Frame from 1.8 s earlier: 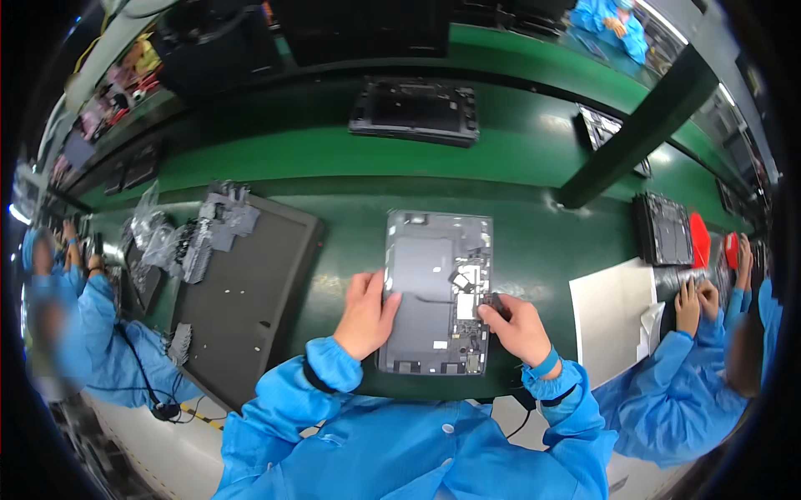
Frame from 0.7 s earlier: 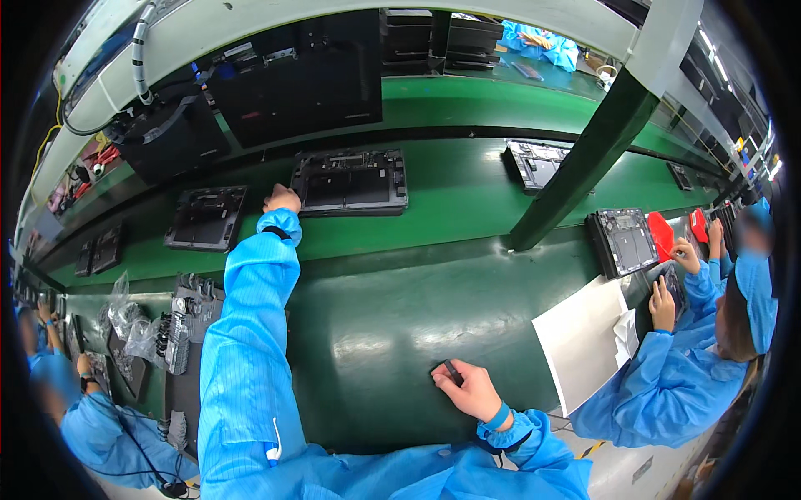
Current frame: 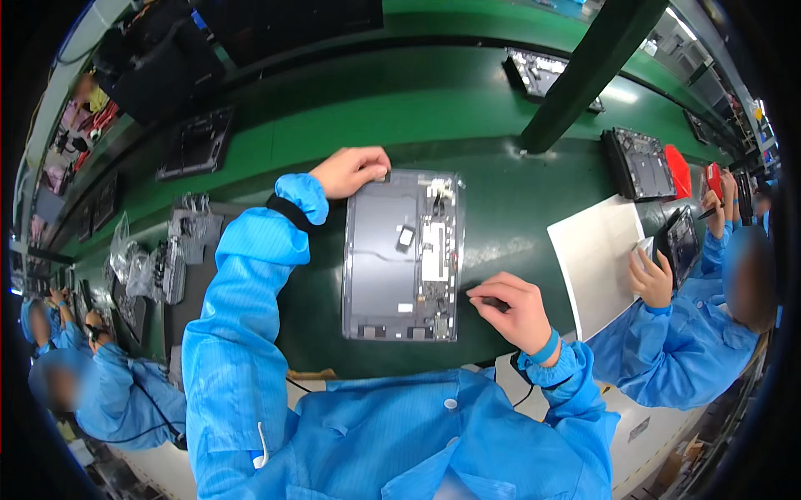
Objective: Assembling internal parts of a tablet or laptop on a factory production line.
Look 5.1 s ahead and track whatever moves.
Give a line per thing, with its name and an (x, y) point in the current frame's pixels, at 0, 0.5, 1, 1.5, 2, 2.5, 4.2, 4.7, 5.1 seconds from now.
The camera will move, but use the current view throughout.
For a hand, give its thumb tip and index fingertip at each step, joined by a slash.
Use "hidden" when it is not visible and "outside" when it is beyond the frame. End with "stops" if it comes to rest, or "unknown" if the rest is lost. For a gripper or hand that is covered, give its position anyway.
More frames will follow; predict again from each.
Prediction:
black tweezers: (492, 302) (439, 323) (444, 323) (445, 314) (471, 309) (465, 309) (480, 284) (486, 251) (473, 221)
left hand: (383, 168)/(385, 168) (398, 287)/(402, 280) (414, 337)/(431, 318) (414, 340)/(430, 319) (412, 341)/(433, 314) (413, 338)/(436, 311) (211, 226)/(208, 226) (214, 233)/(211, 230) (227, 239)/(218, 231)
right hand: (482, 301)/(477, 290) (445, 324)/(436, 316) (450, 321)/(442, 314) (448, 317)/(441, 307) (458, 308)/(458, 300) (455, 311)/(458, 300) (471, 286)/(475, 263) (479, 251)/(479, 240) (457, 224)/(466, 213)

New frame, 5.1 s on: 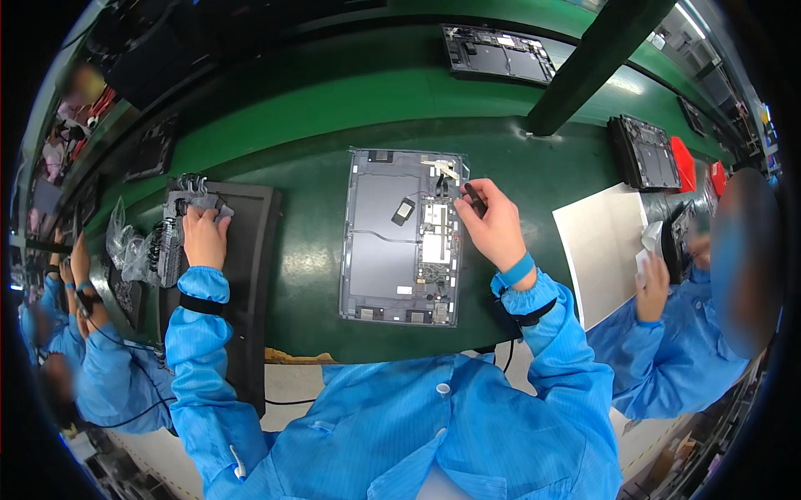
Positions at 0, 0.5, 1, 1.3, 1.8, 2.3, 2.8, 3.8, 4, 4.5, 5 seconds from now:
black tweezers: (476, 200) (481, 193) (499, 211) (486, 216) (477, 219) (485, 214) (496, 205) stops
small gray foil-tabbed component: (215, 210) (279, 195) (437, 176) (440, 176) hidden hidden hidden hidden hidden hidden hidden
left hand: (222, 219)/(213, 211) (265, 207)/(279, 178) (439, 183)/(448, 172) (432, 193)/(438, 184) (427, 231)/(430, 223) (434, 225)/(434, 217) (435, 222)/(439, 211) (436, 222)/(440, 210) (436, 220)/(443, 207) (427, 218)/(453, 206) (427, 218)/(453, 205)
right hand: (460, 202)/(469, 191) (465, 193)/(470, 193) (492, 210)/(489, 203) (473, 217)/(474, 208) (467, 217)/(468, 213) (475, 211)/(473, 208) (484, 202)/(489, 198) stops

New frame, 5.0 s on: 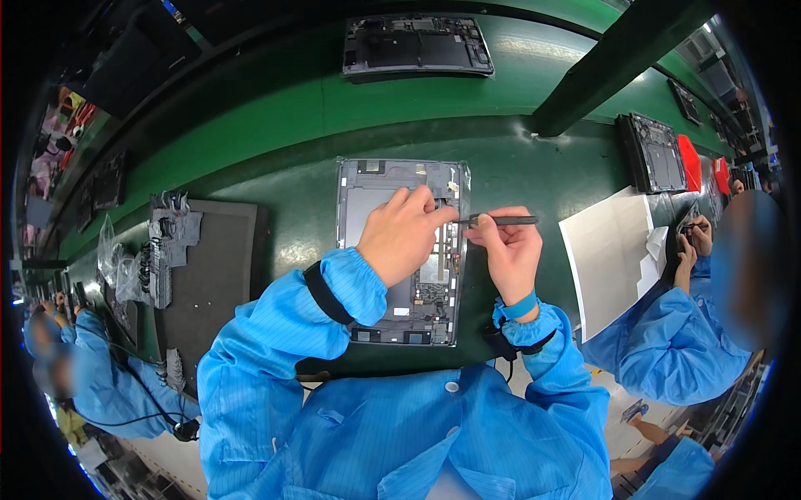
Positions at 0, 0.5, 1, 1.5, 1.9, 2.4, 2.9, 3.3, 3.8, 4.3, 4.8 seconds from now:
open gray tablet chassis: (402, 251) (402, 251) (402, 251) (402, 251) (387, 253) (202, 100) (201, 88) (190, 97) (172, 127) stops
open gray tablet chassis: (417, 46) (417, 46) (417, 46) (417, 46) (417, 46) (417, 46) (417, 46) (417, 46) (346, 54) (390, 165) (400, 250)
black tweezers: (496, 221) (522, 223) (472, 222) (468, 221) (479, 245) (468, 283) (457, 292) (468, 294) (469, 292) (532, 282) (464, 310)
left hand: (424, 231)/(451, 217) (424, 226)/(451, 216) (425, 226)/(451, 216) (421, 209)/(438, 193) (348, 225)/(336, 208) (200, 121)/(200, 131) (227, 105)/(214, 111) (228, 121)/(215, 111) (293, 70)/(271, 81) (316, 98)/(317, 99) (408, 217)/(404, 208)
right hand: (482, 217)/(488, 213) (504, 220)/(499, 213) (481, 234)/(470, 220) (475, 229)/(469, 213) (450, 247)/(452, 236) (452, 277)/(452, 276) (449, 292)/(449, 283) (455, 292)/(456, 285) (457, 288)/(458, 281) (504, 271)/(500, 271) (462, 310)/(456, 299)

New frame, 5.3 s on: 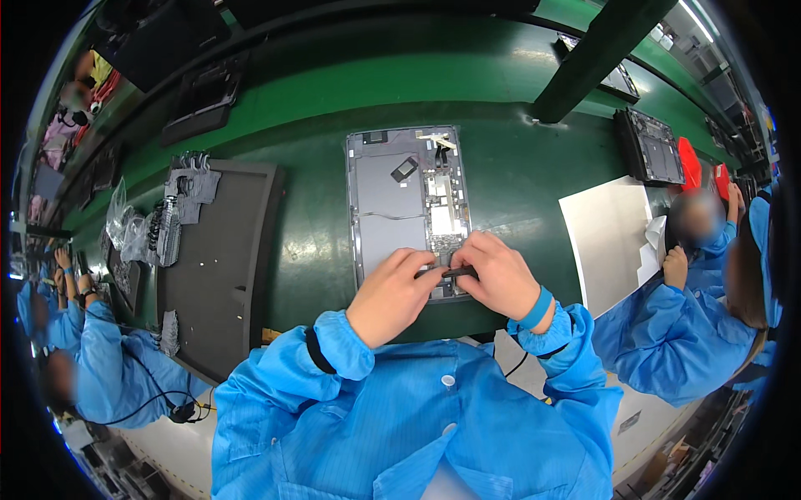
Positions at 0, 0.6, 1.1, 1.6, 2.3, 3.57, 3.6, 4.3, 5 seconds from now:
black tweezers: (456, 271) (464, 279) (498, 275) (492, 272) (476, 259) (461, 260) (458, 261) (483, 229) (518, 239)
left hand: (425, 288)/(440, 271) (427, 298)/(443, 268) (432, 290)/(454, 264) (440, 296)/(456, 266) (444, 301)/(452, 264) (433, 300)/(428, 264) (433, 301)/(428, 266) (187, 220)/(184, 217) (168, 227)/(165, 223)
right hand: (463, 275)/(462, 265) (459, 272)/(457, 263) (483, 267)/(482, 257) (480, 270)/(480, 258) (484, 267)/(480, 252) (477, 266)/(463, 260) (479, 264)/(465, 257) (490, 235)/(486, 223) (500, 235)/(503, 219)

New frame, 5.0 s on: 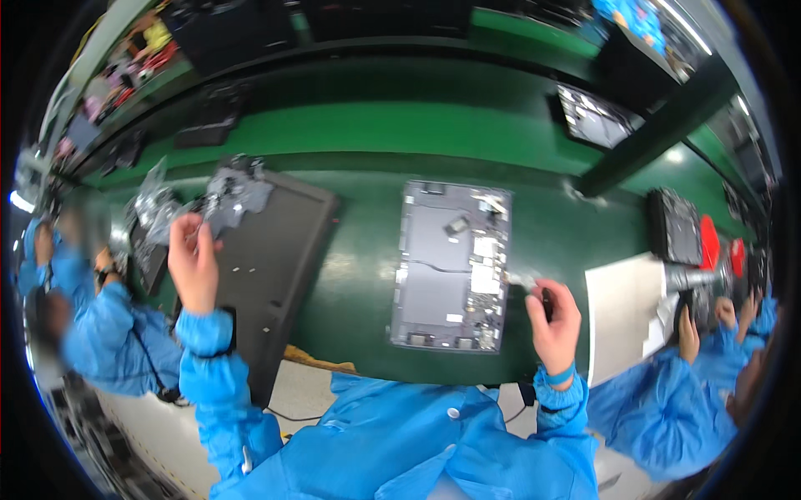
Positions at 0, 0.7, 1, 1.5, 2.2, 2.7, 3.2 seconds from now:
black tweezers: (547, 304) (519, 241) (545, 262) (524, 259) (528, 256) (538, 245) (537, 244)
small gray foil-tabbed component: (196, 227) (468, 205) (487, 206) hidden hidden hidden hidden
left hand: (212, 225)/(209, 219) (468, 209)/(472, 196) (491, 214)/(498, 200) (472, 258)/(475, 249) (480, 255)/(479, 249) (482, 252)/(493, 234) unknown
right hand: (532, 298)/(537, 284) (507, 237)/(514, 236) (550, 239)/(531, 253) (519, 252)/(514, 251) (523, 249)/(519, 248) (534, 237)/(532, 238) (532, 237)/(530, 238)

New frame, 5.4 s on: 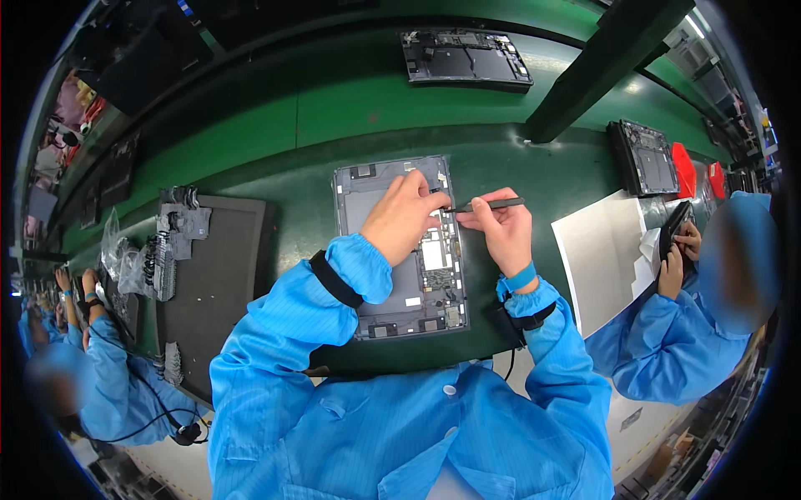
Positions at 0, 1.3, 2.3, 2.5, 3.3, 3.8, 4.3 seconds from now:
open gray tablet chassis: (400, 247) (400, 247) (240, 103) (224, 118) stops
open gray tablet chassis: (466, 59) (466, 59) (466, 59) (466, 59) (413, 169) (395, 242) (395, 242)
black tweezers: (486, 206) (497, 232) (471, 288) (466, 290) (550, 284) (442, 319) (427, 310)
left hand: (434, 223)/(446, 203) (344, 213)/(339, 207) (266, 101)/(222, 118) (336, 80)/(316, 79) (354, 94)/(361, 95) (382, 227)/(392, 221) (404, 313)/(410, 299)
right hand: (475, 199)/(479, 200) (474, 233)/(477, 225) (455, 283)/(451, 274) (454, 285)/(450, 278) (521, 269)/(523, 263) (444, 321)/(430, 307) (433, 315)/(430, 301)

